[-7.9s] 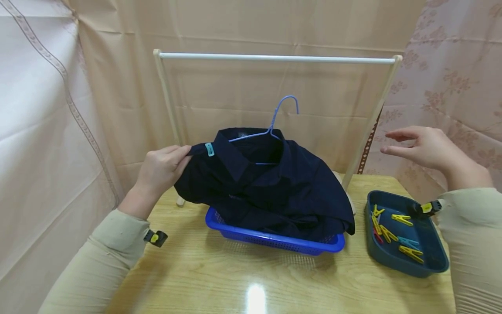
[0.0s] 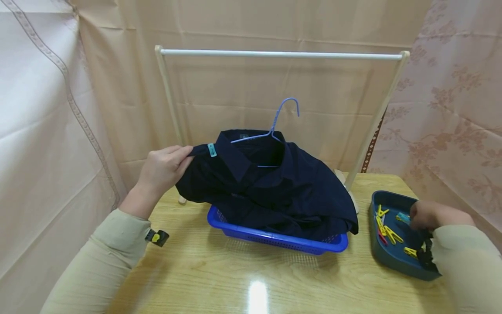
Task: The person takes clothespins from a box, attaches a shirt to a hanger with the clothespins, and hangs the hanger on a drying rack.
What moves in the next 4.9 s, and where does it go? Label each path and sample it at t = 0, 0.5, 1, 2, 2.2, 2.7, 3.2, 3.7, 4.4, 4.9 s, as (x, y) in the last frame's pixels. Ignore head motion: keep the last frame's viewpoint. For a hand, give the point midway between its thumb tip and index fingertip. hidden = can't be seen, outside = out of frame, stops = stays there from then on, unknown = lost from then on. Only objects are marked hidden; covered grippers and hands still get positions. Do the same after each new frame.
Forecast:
blue wire hanger: (271, 133) (271, 134) (272, 131) (274, 118) stops
turquoise clothespin: (404, 218) (404, 204) (405, 188) (398, 150) (392, 145) (375, 136) (360, 132) (350, 131) (331, 129) (324, 131)

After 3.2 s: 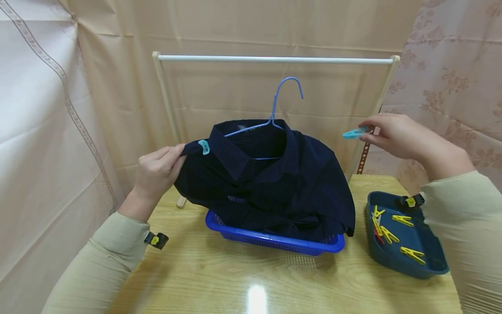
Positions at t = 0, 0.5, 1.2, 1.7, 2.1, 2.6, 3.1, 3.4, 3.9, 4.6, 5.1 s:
blue wire hanger: (271, 121) (272, 122) (272, 121) (272, 122) (274, 122) (275, 122) (276, 124) (276, 124) (277, 131) stops
turquoise clothespin: (205, 147) (205, 147) (205, 147) (205, 146) (206, 147) (206, 147) (207, 147) (208, 148) (213, 155) stops
turquoise clothespin: (355, 133) (345, 133) (326, 131) (319, 133) (316, 134) (311, 135) (306, 137) (308, 136) stops
left hand: (188, 150) (189, 150) (189, 149) (189, 149) (189, 149) (191, 148) (191, 147) (193, 149) (198, 157) (205, 158) (204, 160)
right hand: (361, 133) (349, 131) (333, 130) (327, 131) (326, 131) (319, 133) (313, 135) stops

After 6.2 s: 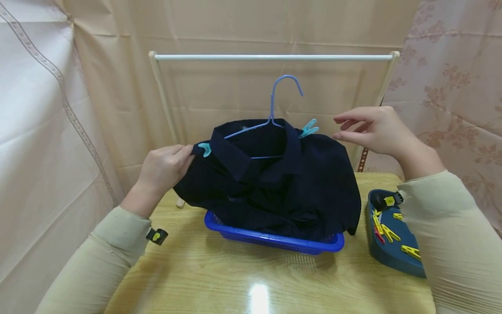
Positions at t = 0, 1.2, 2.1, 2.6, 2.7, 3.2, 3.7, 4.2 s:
dark navy shirt: (267, 181) (262, 175) (253, 173) (253, 174) (253, 174) (250, 174) (250, 175) (242, 176)
blue wire hanger: (271, 120) (247, 108) (234, 106) (233, 107) (233, 107) (231, 109) (232, 109) (225, 110)
turquoise clothespin: (206, 149) (189, 145) (181, 144) (181, 144) (181, 144) (180, 144) (181, 143) (175, 144)
turquoise clothespin: (308, 129) (285, 113) (270, 108) (267, 108) (267, 109) (264, 111) (264, 111) (258, 112)
left hand: (195, 152) (178, 151) (170, 153) (171, 153) (170, 153) (170, 154) (170, 154) (164, 155)
right hand: (338, 129) (370, 147) (351, 178) (336, 195) (334, 197) (329, 204) (327, 204) (320, 203)

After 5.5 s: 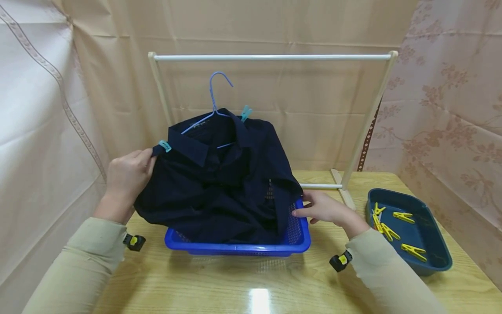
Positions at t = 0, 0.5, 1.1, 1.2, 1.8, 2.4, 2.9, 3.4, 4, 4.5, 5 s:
blue wire hanger: (215, 111) (215, 111) (215, 111) (215, 111) (215, 111) (216, 111) (214, 111) (215, 112) (216, 113) (221, 118) (224, 122)
turquoise clothespin: (246, 113) (246, 114) (246, 114) (246, 114) (245, 114) (245, 113) (244, 113) (245, 114) (246, 116) (249, 121) (250, 127)
right hand: (293, 204) (288, 205) (302, 190) (302, 188) (287, 191) (259, 195) (246, 200) (237, 203) (232, 207) (232, 214) (237, 219)

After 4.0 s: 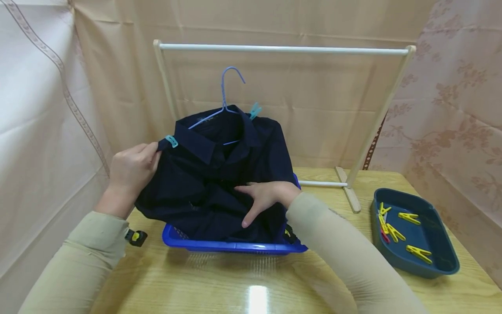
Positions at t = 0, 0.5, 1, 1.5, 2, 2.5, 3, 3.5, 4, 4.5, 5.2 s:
dark navy shirt: (220, 177) (221, 179) (222, 181) (223, 182) (224, 183) (223, 183) (223, 182) (223, 181) (221, 176) (222, 170) (225, 164)
blue wire hanger: (224, 107) (229, 112) (232, 117) (235, 119) (236, 121) (237, 121) (237, 120) (237, 118) (234, 111) (230, 104) (222, 98)
turquoise clothespin: (172, 141) (175, 143) (179, 144) (182, 145) (183, 146) (182, 146) (182, 145) (183, 144) (179, 141) (178, 140) (174, 138)
turquoise clothespin: (255, 111) (258, 116) (259, 122) (262, 125) (264, 127) (265, 128) (265, 127) (265, 124) (263, 116) (260, 108) (252, 101)
left hand: (158, 147) (161, 149) (163, 150) (167, 151) (168, 151) (167, 151) (167, 151) (168, 149) (165, 146) (162, 147) (159, 149)
right hand: (238, 204) (238, 212) (242, 217) (243, 219) (246, 221) (251, 215) (250, 212) (249, 208) (251, 198) (257, 185) (271, 164)

